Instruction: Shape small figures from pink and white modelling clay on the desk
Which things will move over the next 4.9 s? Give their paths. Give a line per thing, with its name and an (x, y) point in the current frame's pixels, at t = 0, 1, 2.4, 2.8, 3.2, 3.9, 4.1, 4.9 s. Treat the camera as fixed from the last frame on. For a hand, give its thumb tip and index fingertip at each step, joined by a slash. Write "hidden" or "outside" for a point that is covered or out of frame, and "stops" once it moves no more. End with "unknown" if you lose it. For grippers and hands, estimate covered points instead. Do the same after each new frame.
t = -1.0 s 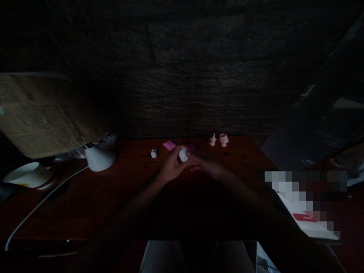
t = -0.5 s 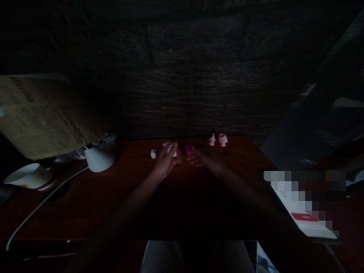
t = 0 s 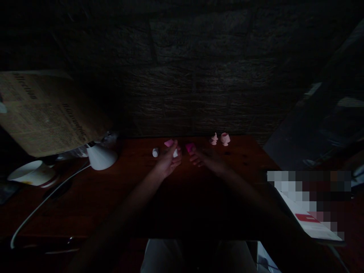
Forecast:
white clay piece being flattened: (175, 153) (189, 153) (188, 149) (189, 154) (192, 150) (189, 153) stops
left hand: (179, 137)/(178, 149) (196, 156)/(194, 154) (194, 154)/(192, 154) (195, 156)/(193, 158) (190, 149)/(188, 158) (191, 151)/(188, 159) (190, 151)/(188, 159) (186, 145)/(186, 158)
right hand: (191, 148)/(189, 155) (191, 147)/(188, 149) (192, 148)/(188, 147) (191, 150)/(189, 157) (188, 154)/(185, 152) (187, 159)/(183, 156) (187, 158)/(184, 153) (188, 151)/(184, 152)

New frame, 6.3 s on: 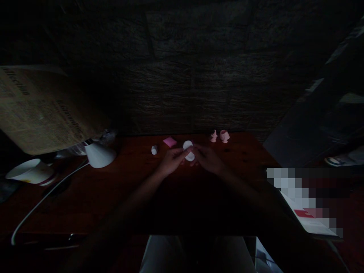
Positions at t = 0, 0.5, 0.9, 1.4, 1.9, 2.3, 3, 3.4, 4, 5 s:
left hand: (191, 150)/(185, 161) (190, 149)/(185, 160) (190, 150)/(188, 155) (194, 152)/(194, 155) (193, 155)/(193, 156) (195, 155)/(196, 155) (194, 152)/(195, 156) stops
right hand: (189, 149)/(184, 151) (189, 148)/(187, 152) (188, 151)/(186, 150) (190, 148)/(190, 148) (189, 149)/(189, 151) (190, 147)/(190, 149) (189, 149)/(190, 150) (190, 147)/(189, 150) (190, 146)/(188, 148) (191, 146)/(190, 145)

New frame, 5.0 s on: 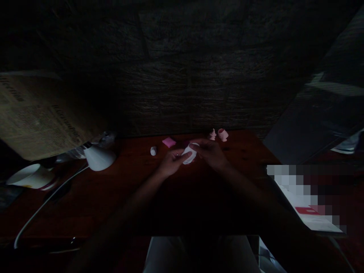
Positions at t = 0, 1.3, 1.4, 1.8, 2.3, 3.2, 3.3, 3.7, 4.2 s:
white clay piece being flattened: (190, 153) (190, 148) (192, 146) (191, 147) (189, 147) (188, 150) stops
left hand: (193, 153)/(194, 157) (192, 152)/(194, 149) (192, 152)/(193, 149) (192, 152)/(192, 150) (186, 147)/(184, 146) (188, 146)/(188, 151) (189, 147)/(188, 153) (188, 146)/(187, 153) (186, 144)/(185, 153)
right hand: (189, 145)/(188, 143) (188, 146)/(188, 145) (189, 144)/(189, 145) (188, 144)/(190, 147) (188, 148)/(188, 147) (185, 148)/(185, 154) (186, 147)/(185, 153) (185, 146)/(189, 158) (187, 145)/(191, 155)

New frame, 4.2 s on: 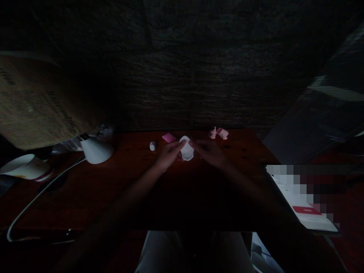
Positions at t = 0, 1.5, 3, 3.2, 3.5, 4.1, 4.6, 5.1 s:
white clay piece being flattened: (187, 149) (192, 149) (194, 146) (195, 146) (192, 150) (189, 150) stops
left hand: (187, 141)/(186, 150) (197, 154)/(195, 156) (197, 156)/(195, 158) (196, 152)/(195, 156) (191, 146)/(190, 154) (188, 142)/(187, 149) (184, 142)/(192, 144) (183, 142)/(192, 144)
right hand: (188, 142)/(191, 152) (190, 141)/(189, 143) (190, 141)/(190, 147) (190, 140)/(190, 146) (188, 141)/(188, 144) stops

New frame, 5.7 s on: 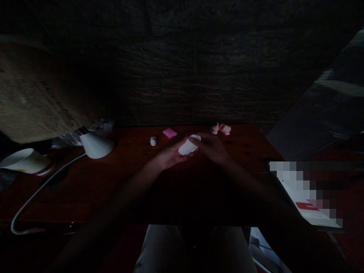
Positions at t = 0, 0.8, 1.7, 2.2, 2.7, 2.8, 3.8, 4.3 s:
left hand: (187, 138)/(195, 141) (186, 136)/(196, 150) (184, 133)/(199, 149) (188, 135)/(199, 151) (185, 134)/(193, 140) (186, 134)/(192, 139) (189, 140)/(189, 132) (189, 140)/(189, 132)
right hand: (189, 140)/(187, 139) (188, 141)/(186, 140) (193, 136)/(191, 136) (190, 140)/(188, 140) (190, 144)/(191, 140) (190, 145)/(191, 140) (193, 138)/(189, 131) (191, 140)/(187, 134)

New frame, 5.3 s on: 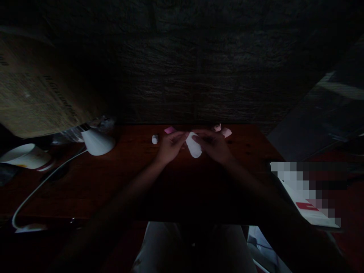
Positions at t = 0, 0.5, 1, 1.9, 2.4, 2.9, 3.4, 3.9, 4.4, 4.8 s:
white clay piece being flattened: (194, 145) (193, 147) (193, 148) (193, 146) (194, 153) (192, 154) stops
larger cup-shaped pink clay figure: (226, 133) (226, 133) (226, 133) (229, 129) (230, 128) (245, 115) (190, 131) (193, 134) (189, 132) (188, 132)
left hand: (189, 135)/(190, 137) (189, 135)/(190, 138) (189, 135)/(191, 140) (189, 136)/(190, 139) (195, 143)/(194, 145) (192, 147)/(193, 145) (195, 142)/(190, 122) (196, 142)/(192, 128) (192, 141)/(189, 129) (194, 141)/(189, 130)

